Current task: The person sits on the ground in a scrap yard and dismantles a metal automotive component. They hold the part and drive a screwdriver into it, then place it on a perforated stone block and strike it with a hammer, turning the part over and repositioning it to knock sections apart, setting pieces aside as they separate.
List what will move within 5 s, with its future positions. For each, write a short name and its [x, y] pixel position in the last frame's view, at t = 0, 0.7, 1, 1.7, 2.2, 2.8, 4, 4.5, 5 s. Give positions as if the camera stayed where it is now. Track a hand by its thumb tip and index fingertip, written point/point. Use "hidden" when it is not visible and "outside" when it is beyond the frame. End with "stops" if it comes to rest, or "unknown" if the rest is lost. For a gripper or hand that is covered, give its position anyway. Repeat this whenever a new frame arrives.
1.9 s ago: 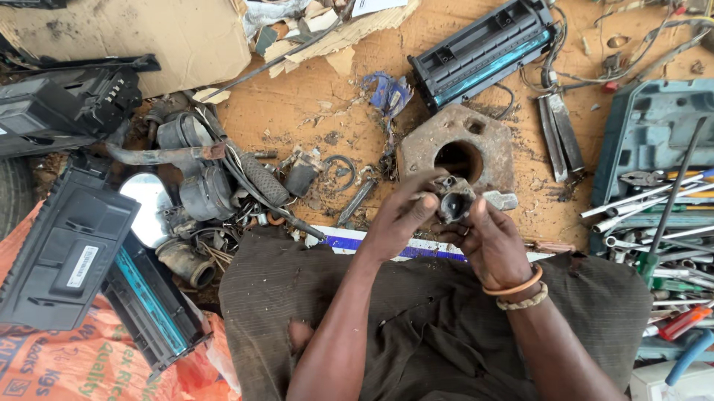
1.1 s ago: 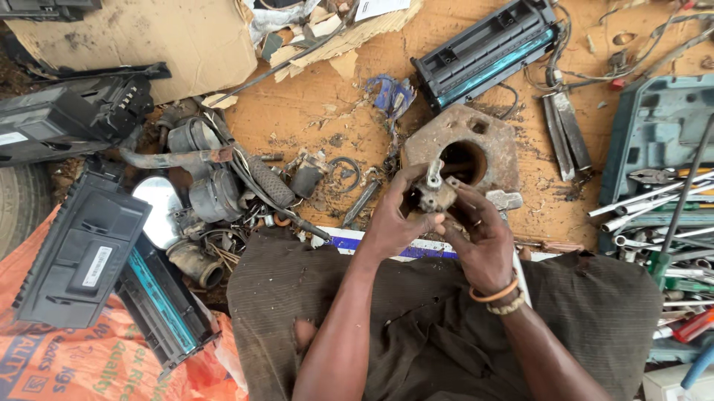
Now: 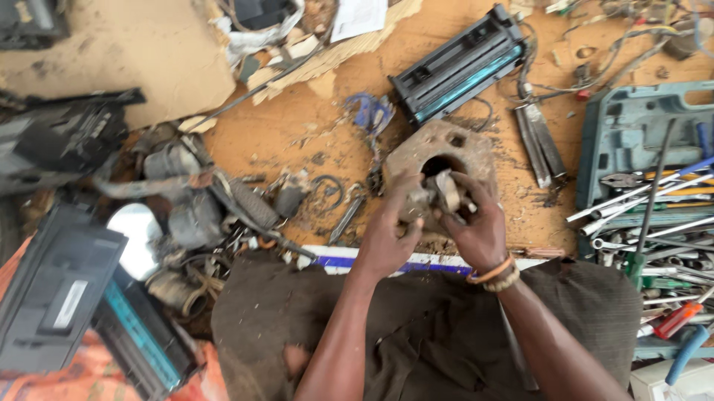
small metal automotive component: [435, 198] [463, 137] [467, 132] [468, 138] [466, 137] [456, 134] [447, 144] stops
steel hammer with metal handle: [508, 323] [508, 323] [508, 323] [508, 323] [508, 323] [508, 323] [489, 278] [631, 254] [650, 180]
steel chisel: [346, 221] [346, 221] [346, 221] [346, 221] [348, 216] [350, 212] [483, 82] [489, 98] [490, 98]
left hand: [419, 220]/[419, 176] [407, 215]/[398, 177] [405, 212]/[397, 177] [399, 205]/[387, 174] [362, 204]/[355, 186] [344, 228]/[329, 209] [493, 80]/[466, 109] [503, 110]/[484, 123] [506, 114]/[484, 126]
right hand: [439, 208]/[457, 174] [453, 159]/[474, 124] [459, 144]/[485, 131] [458, 159]/[484, 132] [463, 163]/[480, 126] [452, 156]/[450, 112] [460, 266]/[451, 250] [570, 288]/[579, 240] [575, 222]/[604, 166]

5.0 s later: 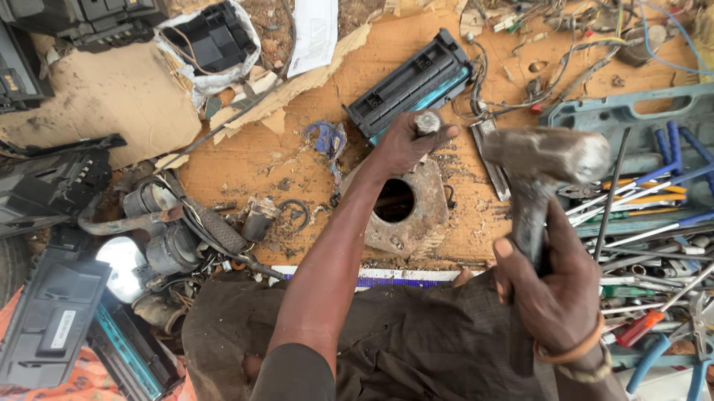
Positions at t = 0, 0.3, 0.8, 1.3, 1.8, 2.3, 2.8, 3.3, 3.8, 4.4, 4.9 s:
small metal automotive component: [406, 164] [406, 164] [406, 164] [404, 159] [404, 157] [415, 164] [417, 167] [420, 170] [405, 164] [417, 175] [416, 171]
steel hammer with metal handle: [531, 217] [482, 186] [621, 215] [453, 260] [451, 259] [447, 258] [442, 261] stops
steel chisel: [425, 127] [430, 128] [361, 137] [375, 130] [391, 122] [409, 113] [426, 141] [407, 134] [373, 127] [401, 128] [400, 129]
left hand: [457, 134]/[442, 144] [459, 141]/[457, 133] [388, 131]/[383, 140] [410, 182]/[378, 148] [416, 175]/[385, 138] [431, 103]/[424, 121] [443, 129]/[437, 135] [414, 108]/[412, 123] [365, 90]/[371, 110] [426, 111]/[421, 129] [418, 114]/[416, 130]
right hand: [503, 245]/[533, 189] [469, 198]/[493, 151] [566, 234]/[572, 216] [444, 249]/[438, 234] [439, 243]/[433, 224] [435, 245]/[430, 227] [429, 246]/[426, 231] [414, 182]/[433, 145] [408, 187]/[405, 153] [406, 186]/[418, 155] [404, 184]/[416, 153]

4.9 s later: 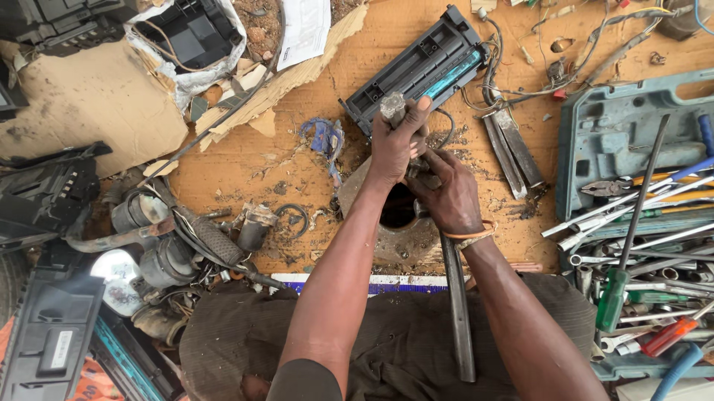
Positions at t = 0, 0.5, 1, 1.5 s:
steel hammer with metal handle: [454, 274] [454, 274] [454, 274] [477, 249]
steel chisel: [402, 127] [401, 128] [421, 128] [437, 124]
left hand: [423, 107]/[421, 124] [418, 107]/[418, 126] [444, 129]/[437, 141] [453, 125]/[449, 130]
right hand: [409, 182]/[422, 148] [408, 185]/[421, 150] [418, 180]/[437, 144] [471, 251]/[474, 250]

